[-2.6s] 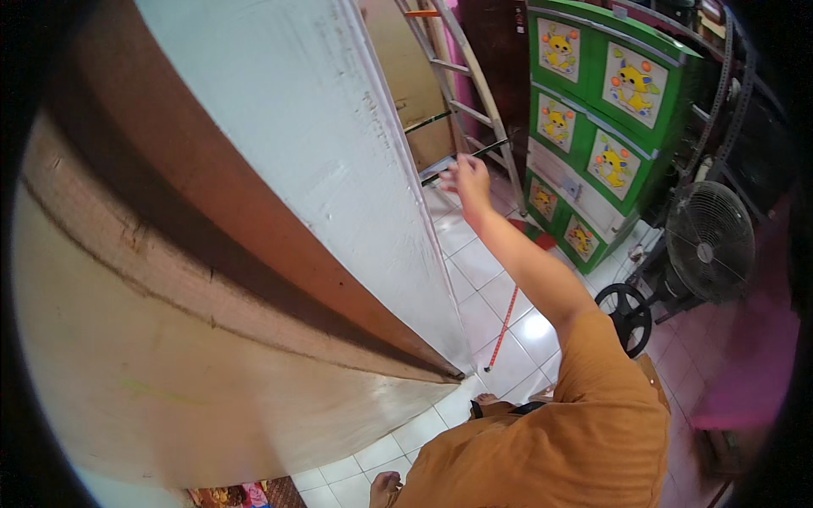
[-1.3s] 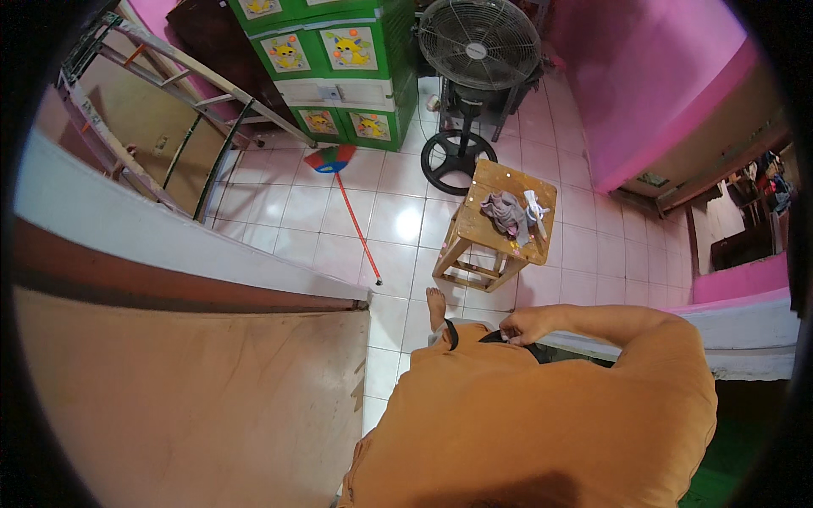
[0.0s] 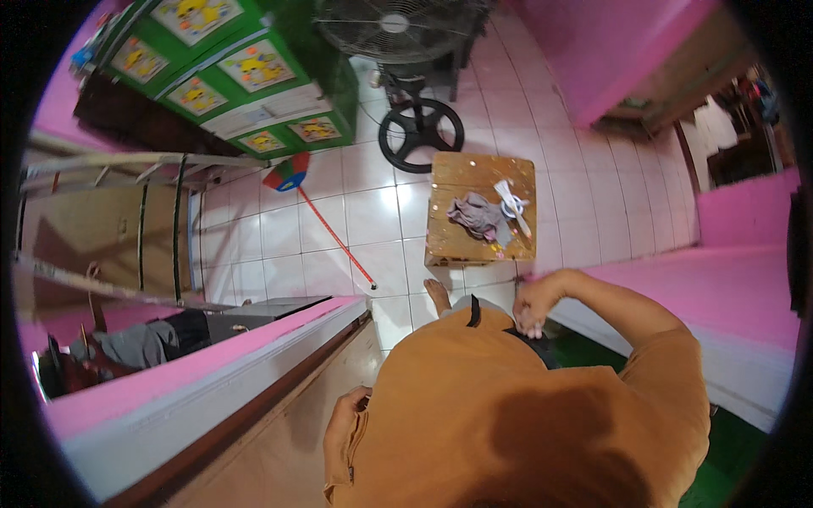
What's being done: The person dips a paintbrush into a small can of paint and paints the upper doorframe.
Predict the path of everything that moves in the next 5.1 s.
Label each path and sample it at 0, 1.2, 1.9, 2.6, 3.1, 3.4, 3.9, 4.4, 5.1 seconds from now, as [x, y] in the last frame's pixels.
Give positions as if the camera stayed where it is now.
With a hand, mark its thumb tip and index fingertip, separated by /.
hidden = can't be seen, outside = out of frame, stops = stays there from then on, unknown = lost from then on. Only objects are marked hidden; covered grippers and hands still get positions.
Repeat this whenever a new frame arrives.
paintbrush: [513, 207] [517, 213] [579, 238] [579, 199] [500, 194] [458, 226] [402, 297] [362, 300] [341, 449]
small paint can: [511, 208] [511, 208] [511, 208] [518, 192] [470, 235] [415, 291] [364, 390] [362, 382] [336, 432]
left hand: [377, 402]/[376, 395] [474, 222]/[475, 212] [498, 223]/[515, 195] [520, 211]/[514, 176] [482, 250]/[468, 207] [437, 294]/[419, 262] [390, 374]/[353, 361] [373, 358]/[323, 368] [369, 408]/[288, 419]
right hand: [525, 329]/[528, 332] [521, 237]/[529, 235] [579, 271]/[578, 267] [581, 232]/[579, 228] [518, 218]/[512, 216] [488, 244]/[484, 246] [422, 296]/[419, 296] [390, 297]/[390, 295] [378, 451]/[353, 440]

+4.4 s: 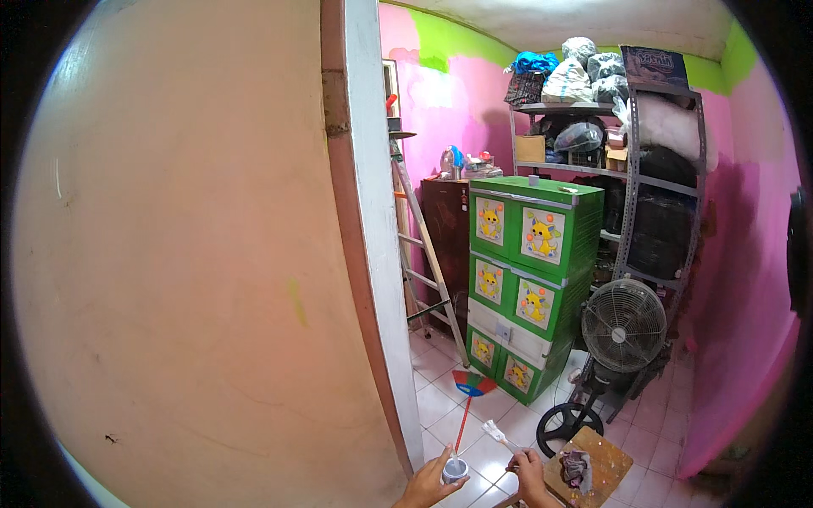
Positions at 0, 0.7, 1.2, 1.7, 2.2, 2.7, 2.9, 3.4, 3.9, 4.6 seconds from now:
paintbrush: [504, 441] [514, 422] [481, 442] [464, 448] [472, 442] [453, 456] [462, 448] [464, 439] [469, 431] [499, 187]
small paint can: [453, 472] [463, 454] [466, 461] [456, 465] [446, 463] [443, 463] [441, 463] [434, 458] [429, 446] [399, 465]
left hand: [463, 476]/[446, 446] [474, 467]/[435, 424] [479, 473]/[442, 426] [466, 478]/[431, 431] [458, 475]/[421, 429] [454, 478]/[419, 429] [453, 476]/[418, 428] [445, 471]/[409, 422] [442, 457]/[402, 408] [418, 474]/[372, 438]
right hand: [517, 452]/[515, 454] [540, 423]/[535, 413] [497, 444]/[493, 433] [476, 451]/[476, 442] [493, 433]/[487, 426] [469, 458]/[462, 451] [479, 446]/[475, 440] [493, 423]/[486, 424] [505, 417]/[495, 416] [544, 183]/[533, 186]

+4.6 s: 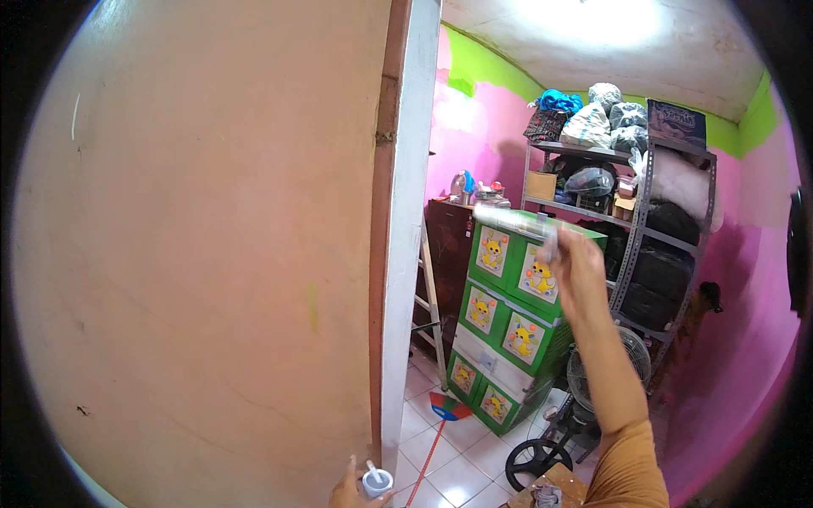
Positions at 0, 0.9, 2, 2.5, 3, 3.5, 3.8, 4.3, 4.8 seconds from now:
paintbrush: [521, 225] outside outside hidden hidden hidden hidden outside outside
small paint can: [376, 484] hidden [297, 504] [298, 507] outside outside outside stops
left hand: [395, 495]/[352, 455] outside/[268, 482] outside/[263, 493] outside/[265, 496] outside/[266, 495] outside/[270, 493] outside/[270, 494] outside/[268, 495] outside/[266, 500]
right hand: [565, 228]/[553, 228] outside outside outside outside outside outside outside outside/[504, 5]

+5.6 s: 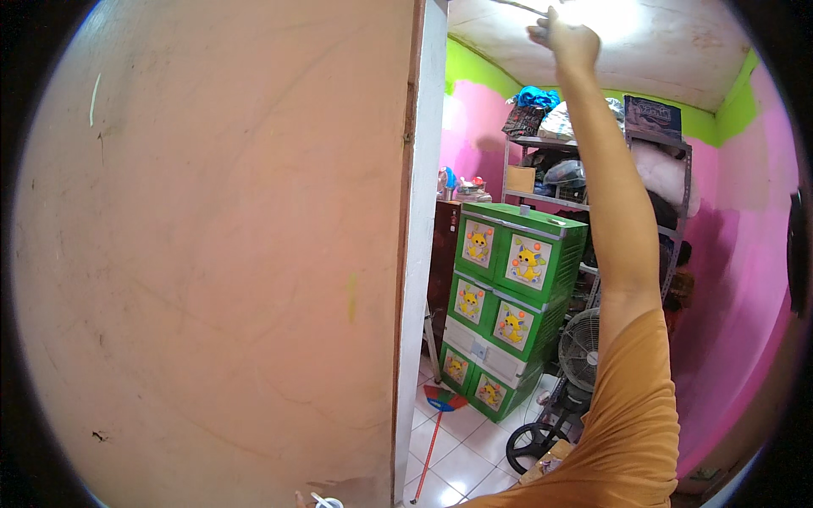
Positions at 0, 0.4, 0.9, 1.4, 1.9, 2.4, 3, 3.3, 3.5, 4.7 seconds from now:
paintbrush: [521, 8] hidden hidden hidden [702, 126] [536, 472] outside [534, 504] [510, 493] [503, 478]
small paint can: [328, 503] [335, 502] [339, 503] [349, 502] [371, 507] outside outside outside [459, 501] [475, 494]
left hand: outside/[295, 492] outside/[302, 490] outside/[305, 487] outside/[321, 482] outside/[346, 482] outside/[403, 491] outside/[450, 497] outside/[450, 495] outside/[454, 484] [486, 507]/[467, 478]
right hand: [560, 6]/[550, 13] outside outside outside [727, 142]/[714, 141] [570, 469]/[569, 461] [573, 506]/[568, 499] [568, 501]/[563, 494] [534, 492]/[535, 484] [506, 477]/[512, 471]

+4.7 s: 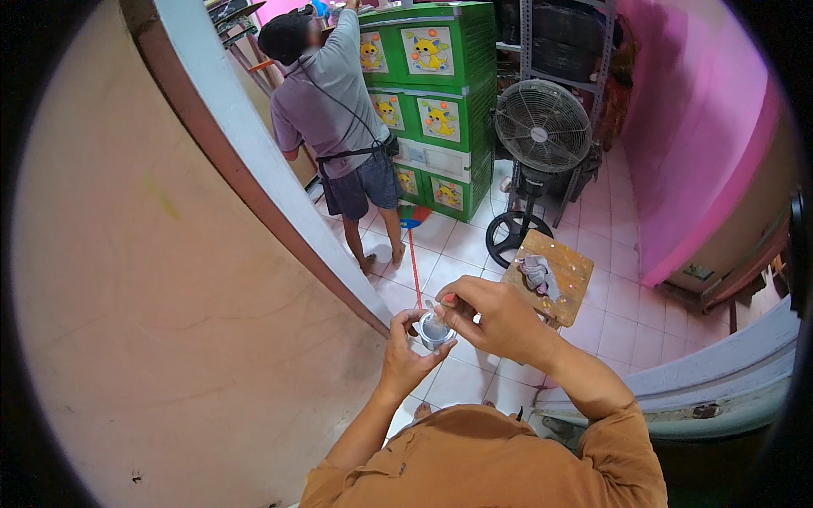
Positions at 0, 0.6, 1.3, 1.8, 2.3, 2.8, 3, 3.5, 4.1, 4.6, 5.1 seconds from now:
paintbrush: [441, 314] [472, 315] [486, 303] [507, 298] [519, 284] [595, 37] hidden hidden hidden hidden hidden
small paint can: [434, 330] [450, 330] [450, 328] [463, 320] [464, 304] [437, 313] [419, 324] [392, 335] [408, 328] [401, 335] [407, 337]
left hand: [453, 344]/[418, 312] [465, 345]/[436, 316] [464, 340]/[438, 310] [475, 337]/[451, 302] [482, 323]/[455, 287] [454, 329]/[425, 297] [437, 335]/[409, 307] [412, 344]/[385, 320] [420, 334]/[399, 316] [420, 346]/[396, 323] [422, 350]/[401, 324]
right hand: [443, 311]/[449, 301] [483, 307]/[487, 298] [517, 276]/[514, 277] [550, 278]/[543, 281] [565, 272]/[552, 273] [681, 51]/[657, 53] unknown

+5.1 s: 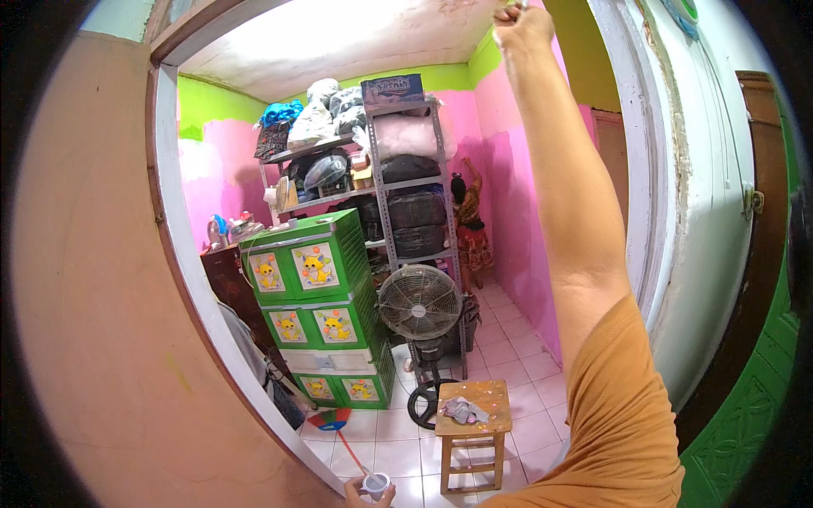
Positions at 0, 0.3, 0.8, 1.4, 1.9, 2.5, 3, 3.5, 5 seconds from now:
small paint can: [376, 485] [367, 493] [374, 484] [382, 482] [387, 481] [395, 478] [398, 474] [394, 475] [354, 496]
left hand: [393, 488]/[366, 478] [384, 493]/[356, 486] [392, 486]/[364, 478] [401, 485]/[375, 477] [405, 484]/[378, 476] [414, 482]/[386, 473] [415, 479]/[390, 469] [413, 479]/[387, 471] [370, 496]/[343, 491]
right hand: [525, 3]/outside outside outside outside [557, 8]/[553, 10] [495, 10]/[491, 7] [560, 17]/[557, 8] [531, 5]/[527, 6] [368, 4]/[370, 4]

